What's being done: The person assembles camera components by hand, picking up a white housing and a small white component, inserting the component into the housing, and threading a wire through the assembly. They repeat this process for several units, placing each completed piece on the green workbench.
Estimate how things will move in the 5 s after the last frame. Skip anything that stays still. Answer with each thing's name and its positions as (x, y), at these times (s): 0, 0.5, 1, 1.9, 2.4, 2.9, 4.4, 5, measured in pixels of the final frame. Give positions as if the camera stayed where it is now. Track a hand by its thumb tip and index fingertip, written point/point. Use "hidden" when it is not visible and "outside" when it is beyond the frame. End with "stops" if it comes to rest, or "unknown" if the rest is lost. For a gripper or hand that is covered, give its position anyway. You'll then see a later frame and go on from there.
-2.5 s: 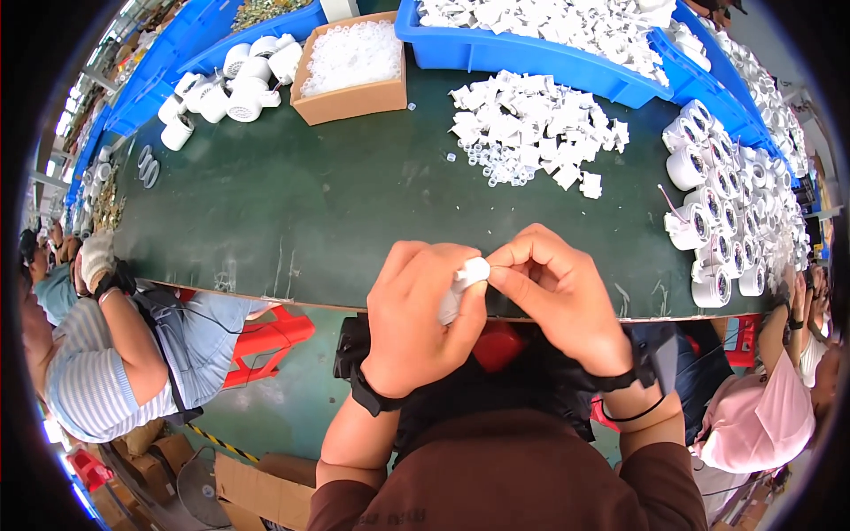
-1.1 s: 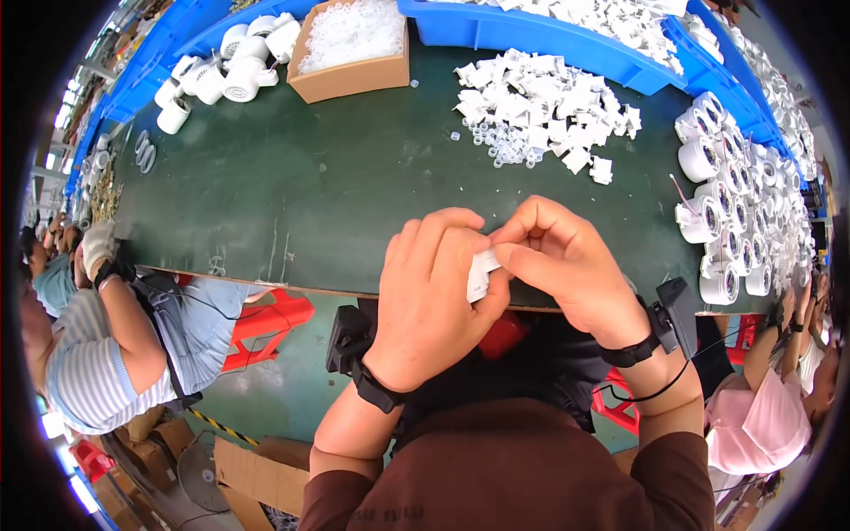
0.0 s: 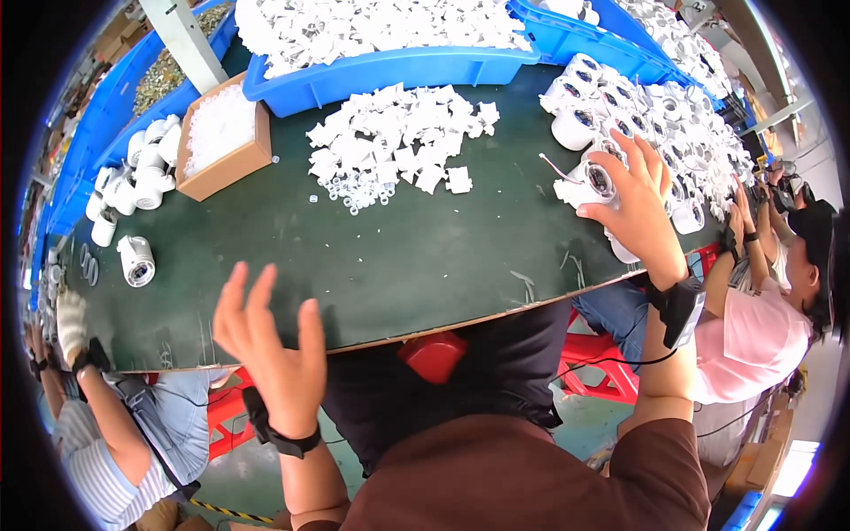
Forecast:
white camera housing: (588, 183) (377, 285) (345, 312) (350, 323) (372, 344) (367, 341) (350, 327) (369, 317)
small white plastic cover: (458, 179) (458, 179) (458, 179) (454, 179) (431, 196) (392, 296) (346, 300) (371, 292)
left hand: (297, 312)/(264, 274) (405, 308)/(360, 257) (383, 304)/(364, 273) (370, 302)/(366, 293) (364, 306)/(382, 304) (347, 306)/(371, 302) (352, 314)/(341, 288) (370, 307)/(363, 279)
right hand: (589, 211)/(598, 157) (402, 325)/(415, 249) (383, 292)/(374, 280) (459, 183)/(466, 157) (441, 208)/(433, 171) (405, 308)/(372, 278) (375, 296)/(358, 285) (381, 198)/(378, 189)

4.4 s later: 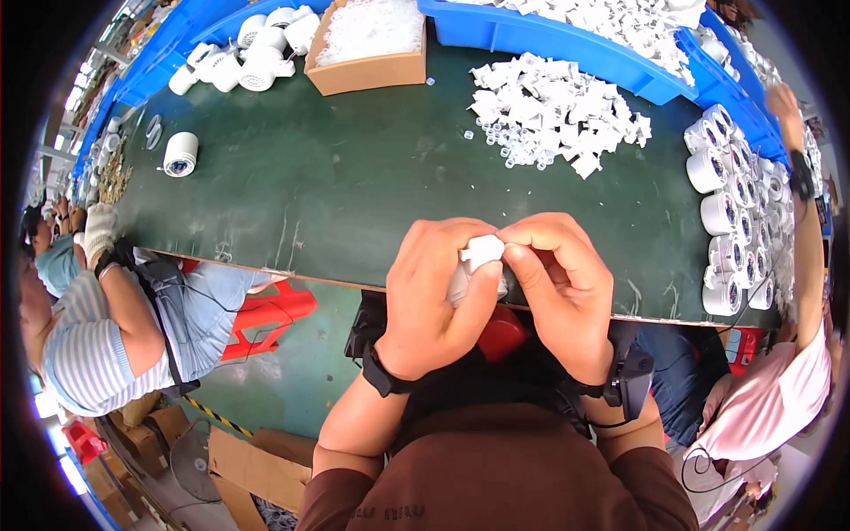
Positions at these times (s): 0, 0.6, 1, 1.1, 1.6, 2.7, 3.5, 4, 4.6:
white camera housing: (471, 279) (489, 274) (490, 277) (492, 277) (493, 283) (477, 279) (204, 134) stops
white camera housing: (722, 296) (722, 296) (722, 296) (722, 296) (722, 296) (722, 296) (699, 293) (501, 260) (492, 270)
small white plastic cover: (485, 250) (511, 251) (509, 254) (511, 253) (504, 257) (497, 255) hidden hidden hidden
clear plastic ring: hidden (522, 161) (556, 171) (553, 178) (539, 247) (507, 249) hidden hidden hidden
left hand: (487, 266)/(485, 236) (500, 265)/(510, 235) (498, 269)/(507, 237) (501, 268)/(509, 236) (499, 270)/(500, 242) (490, 266)/(492, 247) (471, 264)/(480, 231) (505, 267)/(502, 219) (487, 260)/(498, 243)
right hand: (514, 256)/(504, 239) (533, 162)/(536, 152) (558, 180)/(554, 164) (556, 186)/(551, 170) (550, 250)/(543, 230) (512, 247)/(497, 238) (688, 296)/(720, 271) (537, 296)/(529, 248) (522, 259)/(523, 250)

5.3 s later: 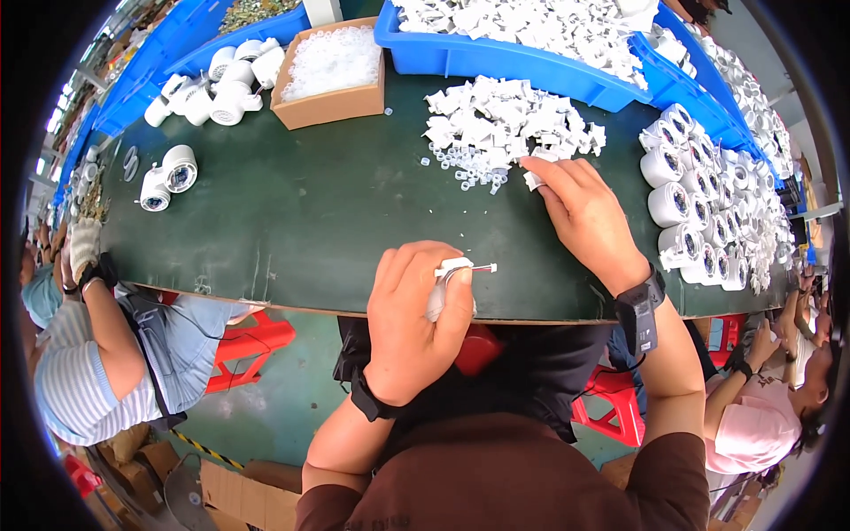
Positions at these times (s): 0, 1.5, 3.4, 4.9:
white camera housing: (445, 292) (445, 284) (458, 294) (193, 143)
white camera housing: (680, 247) (680, 247) (680, 247) (657, 253)
small white plastic cover: (535, 178) (457, 266) (466, 275) hidden
left hand: (457, 275)/(457, 265) (441, 283)/(445, 247) (462, 285)/(460, 262) (399, 271)/(397, 237)
right hand: (552, 190)/(535, 164) (456, 295)/(451, 246) (488, 274)/(481, 263) (620, 277)/(676, 229)

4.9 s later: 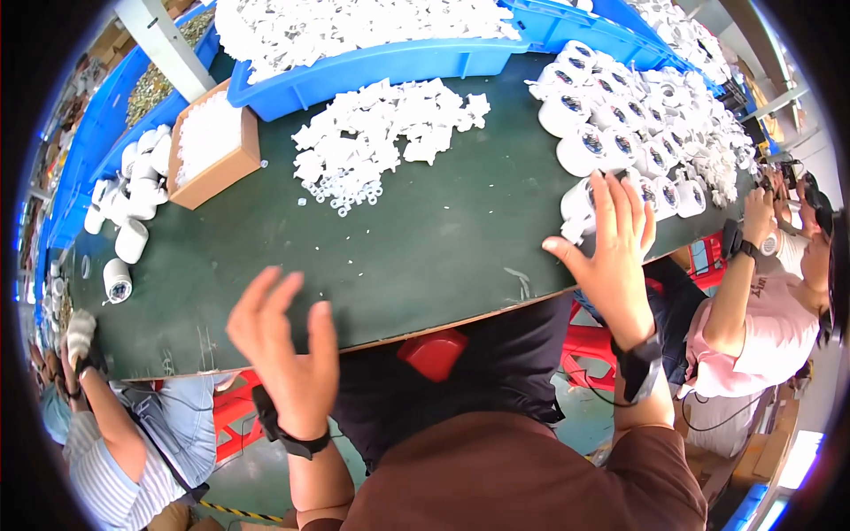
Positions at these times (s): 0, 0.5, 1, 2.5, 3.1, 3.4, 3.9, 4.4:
white camera housing: (584, 207) (383, 267) (343, 312) (323, 347) (310, 342) (313, 329) (322, 331) (320, 341)
small white plastic cover: hidden hidden hidden (422, 183) (374, 298) (363, 300) (359, 299) (363, 307)
left hand: (311, 312)/(295, 283) (409, 308)/(369, 255) (387, 300)/(366, 261) (354, 309)/(363, 302) (344, 306)/(343, 285) (348, 314)/(344, 277) (365, 318)/(354, 284) (364, 321)/(348, 299)
right hand: (552, 245)/(600, 174) (413, 299)/(431, 234) (404, 308)/(385, 280) (431, 196)/(420, 170) (385, 321)/(359, 272) (370, 324)/(350, 279) (372, 325)/(358, 287) (387, 292)/(375, 290)

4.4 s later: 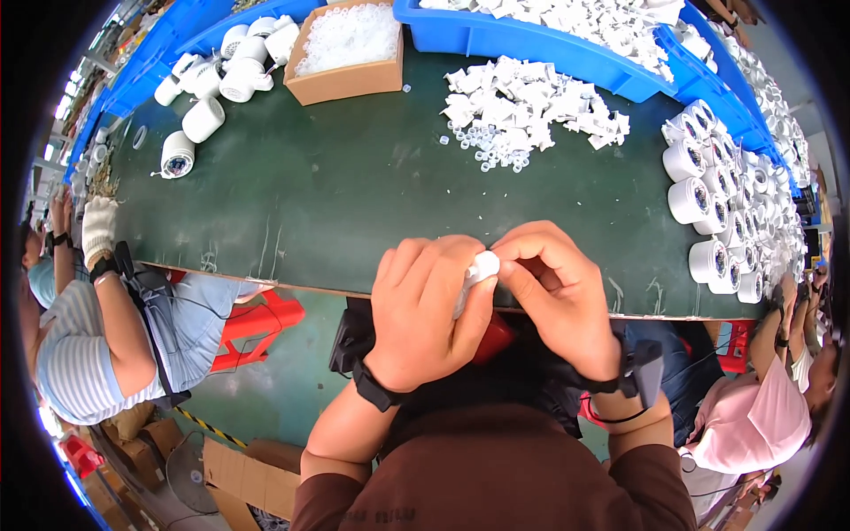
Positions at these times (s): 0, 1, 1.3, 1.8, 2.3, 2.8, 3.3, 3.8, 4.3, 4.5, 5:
white camera housing: (469, 285) (486, 285) (488, 284) (480, 290) (478, 287) (435, 273) (224, 123) stops
white camera housing: (689, 200) (689, 200) (689, 200) (689, 200) (689, 200) (689, 200) (680, 209) (504, 253) (477, 266) (481, 267) (471, 275)
small white plastic cover: (483, 265) (500, 265) (499, 265) (495, 268) (495, 266) (466, 254) hidden hidden hidden hidden hidden
left hand: (479, 280)/(476, 253) (494, 277)/(499, 254) (495, 275)/(498, 251) (488, 277)/(494, 253) (487, 271)/(491, 251) (441, 258)/(440, 234) (399, 254)/(382, 201) (526, 275)/(510, 219) (478, 264)/(486, 240) (482, 258)/(487, 241) (479, 255)/(477, 246)
right hand: (510, 260)/(501, 254) (530, 267)/(520, 255) (521, 262)/(511, 249) (519, 262)/(512, 255) (513, 253)/(502, 244) (516, 247)/(504, 236) (660, 215)/(697, 195) (521, 300)/(532, 240) (516, 259)/(515, 244) (507, 253)/(509, 241) (537, 157)/(535, 132)

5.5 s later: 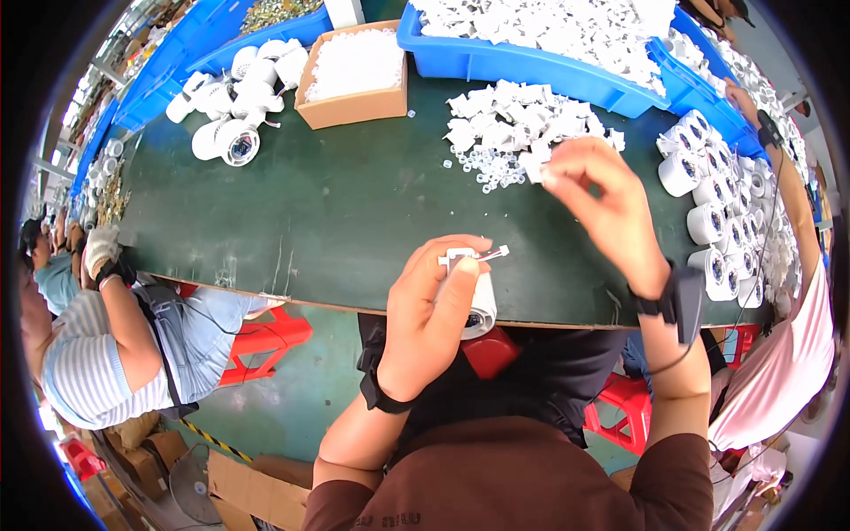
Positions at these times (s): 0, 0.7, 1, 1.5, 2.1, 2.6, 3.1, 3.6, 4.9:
white camera housing: (471, 297) (490, 313) (485, 308) (479, 281) (475, 297) (454, 286) (460, 301) (483, 301) (302, 190)
small white plastic cover: (542, 170) (508, 258) (518, 254) (498, 270) (482, 274) (467, 262) (481, 279) (493, 285) hidden
clear plastic ring: hidden hidden hidden hidden hidden (502, 188) (511, 223) (501, 279) hidden
left hand: (469, 265)/(481, 265) (499, 297)/(506, 282) (490, 291)/(496, 276) (479, 279)/(483, 245) (491, 287)/(484, 252) (472, 277)/(463, 248) (473, 292)/(475, 266) (490, 292)/(494, 271) (313, 233)/(275, 198)
right hand: (552, 185)/(549, 175) (517, 273)/(506, 237) (521, 274)/(513, 234) (496, 298)/(496, 252) (498, 292)/(497, 257) (514, 198)/(506, 187) (523, 227)/(515, 212) (514, 286)/(505, 273) (616, 268)/(642, 234)

